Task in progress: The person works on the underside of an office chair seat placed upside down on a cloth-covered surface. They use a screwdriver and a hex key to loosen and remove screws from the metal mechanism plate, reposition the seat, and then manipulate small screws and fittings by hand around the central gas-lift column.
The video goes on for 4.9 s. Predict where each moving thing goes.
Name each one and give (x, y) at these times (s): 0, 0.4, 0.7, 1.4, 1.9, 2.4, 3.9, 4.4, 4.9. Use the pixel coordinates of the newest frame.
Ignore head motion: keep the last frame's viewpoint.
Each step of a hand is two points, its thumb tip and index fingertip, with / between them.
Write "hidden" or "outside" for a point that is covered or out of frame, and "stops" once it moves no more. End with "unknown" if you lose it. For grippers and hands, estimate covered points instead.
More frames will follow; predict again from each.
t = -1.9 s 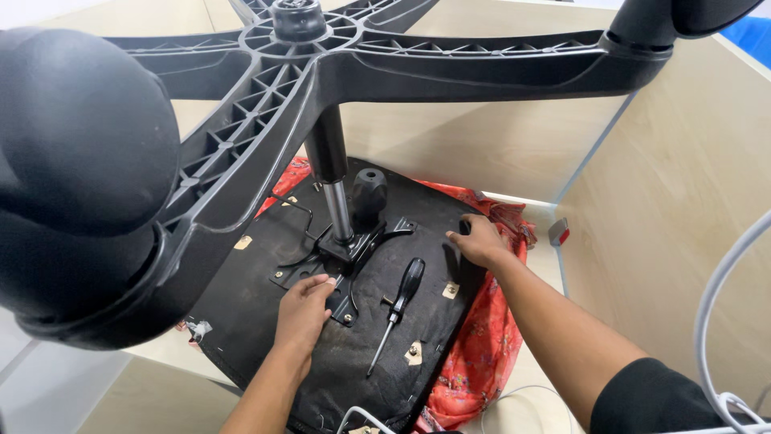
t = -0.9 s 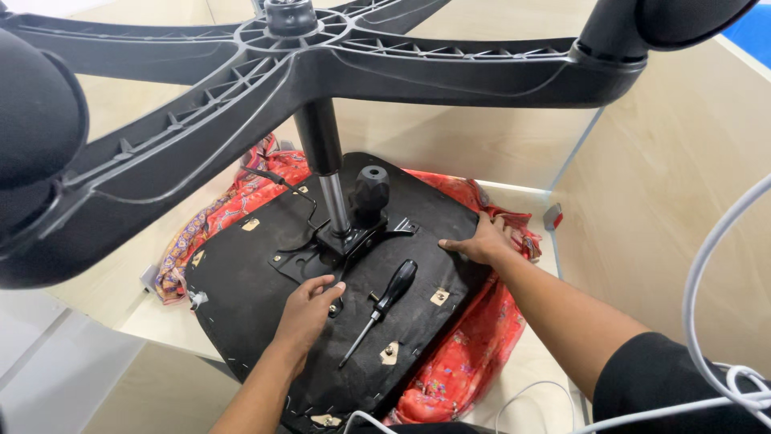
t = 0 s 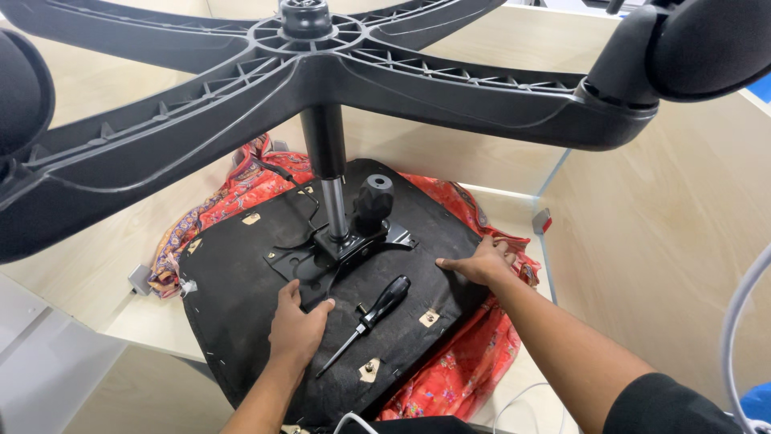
left hand: (330, 303)/(292, 281) (335, 305)/(290, 280) (331, 303)/(301, 282) (299, 297)/(275, 263) (296, 289)/(271, 257) (310, 239)/(300, 224) (191, 296)/(197, 311) (206, 266)/(205, 277) (225, 256)/(216, 252)
right hand: (438, 265)/(494, 237) (440, 268)/(501, 244) (442, 267)/(505, 245) (431, 296)/(510, 282) (391, 271)/(422, 240) (419, 254)/(438, 238) (459, 265)/(487, 288) (461, 297)/(494, 328) (451, 332)/(500, 352)

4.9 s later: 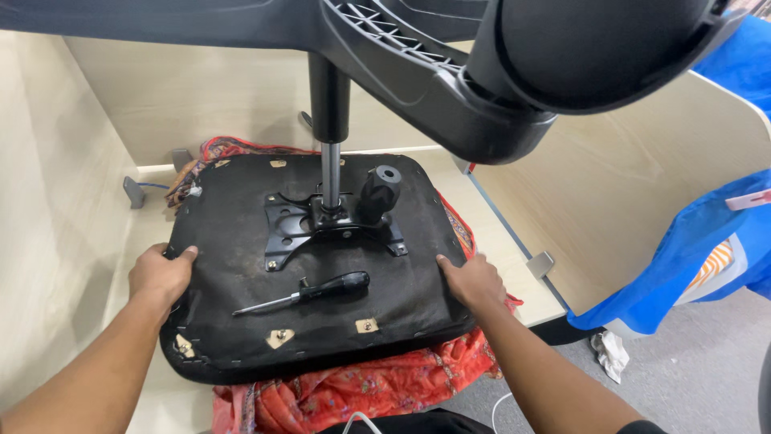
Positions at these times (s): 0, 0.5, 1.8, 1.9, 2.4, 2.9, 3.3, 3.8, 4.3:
black office chair with wheeled base: (331, 213) (329, 212) (321, 200) (318, 203) (319, 207) (318, 211) stops
black-handled screwdriver: (311, 293) (320, 282) (467, 244) (466, 243) (465, 247) (469, 284) (440, 252) (422, 242) (412, 228)
left hand: (193, 250)/(175, 252) (247, 278)/(248, 267) (406, 273)/(337, 248) (411, 278)/(336, 251) (403, 301)/(332, 255) (360, 328)/(311, 264) (347, 316)/(309, 267) (373, 292)/(344, 266) (373, 288)/(346, 269)
right hand: (439, 259)/(477, 266) (343, 295)/(347, 272) (429, 195)/(444, 213) (428, 196)/(444, 211) (428, 208)/(449, 217) (430, 239)/(454, 249) (417, 248)/(438, 250) (406, 245)/(393, 218) (406, 237)/(398, 219)

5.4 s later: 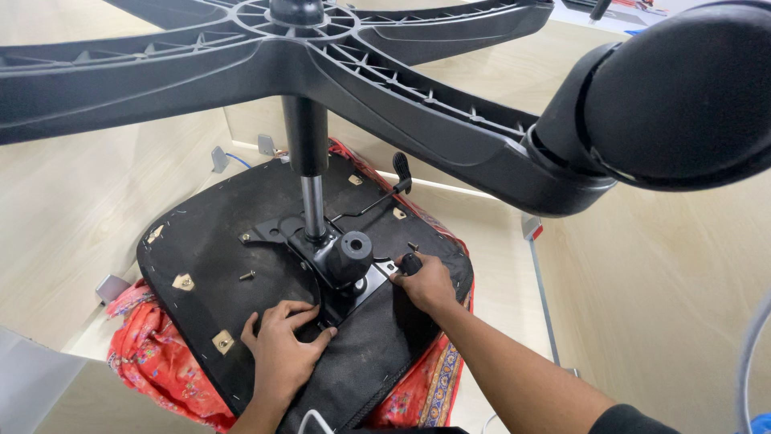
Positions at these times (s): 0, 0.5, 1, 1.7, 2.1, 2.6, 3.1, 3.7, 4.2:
black-handled screwdriver: (417, 272) (418, 272) (476, 266) (493, 319) (490, 357) (467, 403) (452, 345) (437, 374) (428, 380)
left hand: (332, 332)/(319, 308) (336, 333)/(319, 310) (262, 340)/(197, 334) (247, 346)/(195, 339) (231, 336)/(189, 322) (203, 316)/(179, 295) (200, 297)/(186, 273) (206, 279)/(200, 254) (210, 275)/(201, 245)
right hand: (392, 279)/(401, 265) (395, 279)/(402, 263) (458, 256)/(475, 250) (457, 276)/(473, 295) (455, 307)/(468, 327) (433, 342)/(445, 365) (420, 330)/(443, 336) (404, 359)/(431, 366) (396, 360)/(435, 367)

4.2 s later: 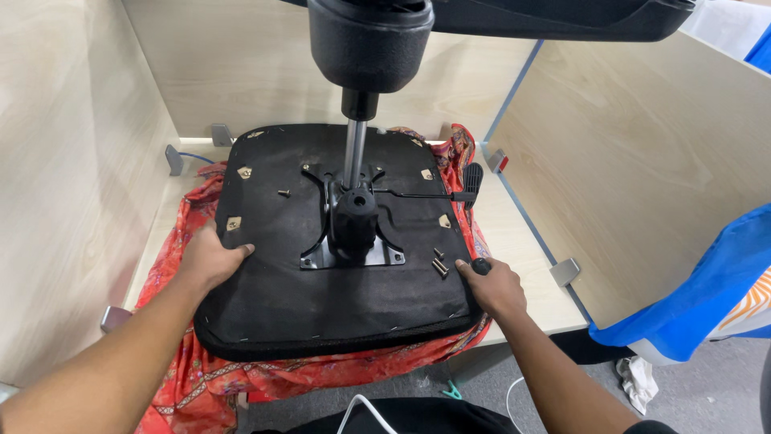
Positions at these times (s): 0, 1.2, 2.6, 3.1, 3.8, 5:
black office chair with wheeled base: (351, 194) (405, 163) (402, 153) (397, 153) stops
black-handled screwdriver: (485, 272) (460, 248) (436, 244) (419, 238) (411, 218) (430, 167)
small metal screw: (441, 265) (452, 246) hidden hidden (403, 228) (404, 232)
left hand: (250, 248)/(226, 224) (400, 269)/(384, 250) (391, 254)/(385, 236) (389, 251)/(386, 238) (397, 243)/(390, 233) (397, 243)/(389, 232)
right hand: (457, 265)/(483, 265) (444, 260)/(453, 250) (407, 246)/(407, 236) (410, 245)/(408, 238) (400, 226)/(409, 210) (418, 159)/(426, 138)

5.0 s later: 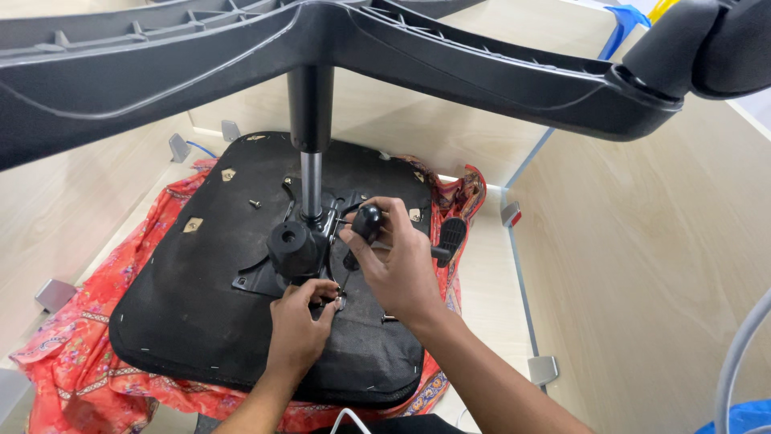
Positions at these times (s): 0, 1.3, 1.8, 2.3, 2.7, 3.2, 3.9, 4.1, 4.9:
black-handled screwdriver: (359, 244) (354, 251) (346, 247) (337, 244) (336, 240) (326, 241) (331, 252) (328, 244) (332, 243)
left hand: (339, 304)/(334, 288) (341, 303)/(339, 289) (358, 260)/(342, 229) (351, 251)/(331, 218) (347, 256)/(332, 219) (329, 251)/(316, 222) (334, 249)/(324, 221) (338, 252)/(320, 215) (338, 247)/(314, 188)
right hand: (344, 232)/(364, 208) (361, 223)/(356, 185) (349, 224)/(343, 198) (337, 229)/(331, 200) (324, 237)/(334, 211) (325, 243)/(326, 217) (319, 226)/(328, 218) (322, 232)/(327, 218) (323, 222)/(326, 215)

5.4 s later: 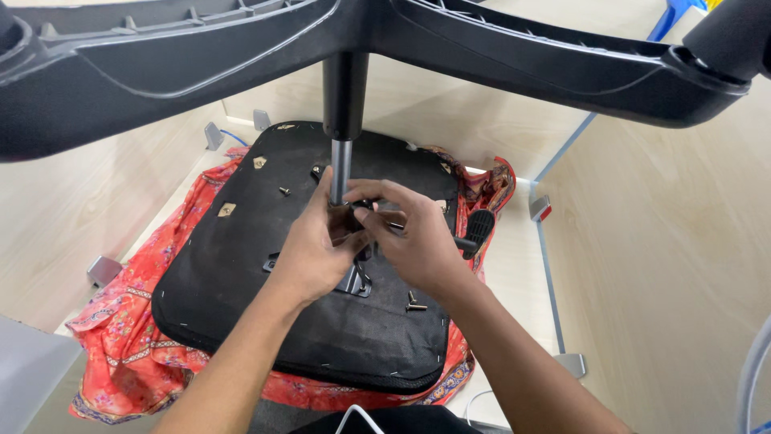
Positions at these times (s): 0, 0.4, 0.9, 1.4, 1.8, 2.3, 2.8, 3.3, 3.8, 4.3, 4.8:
left hand: (367, 235)/(338, 172) (372, 229)/(363, 210) (369, 242)/(352, 214) (368, 234)/(346, 193) (378, 234)/(360, 205) (353, 233)/(352, 213) (383, 236)/(368, 191) (375, 228)/(349, 176) (379, 234)/(357, 177) (376, 230)/(356, 198) (372, 234)/(359, 196)
right hand: (354, 214)/(350, 197) (360, 211)/(363, 199) (352, 220)/(342, 201) (356, 208)/(350, 197) (360, 218)/(373, 207) (360, 220)/(351, 203) (369, 203)/(355, 195) (367, 208)/(358, 198) (361, 211)/(352, 203) (362, 214)/(362, 197) (355, 214)/(371, 201)

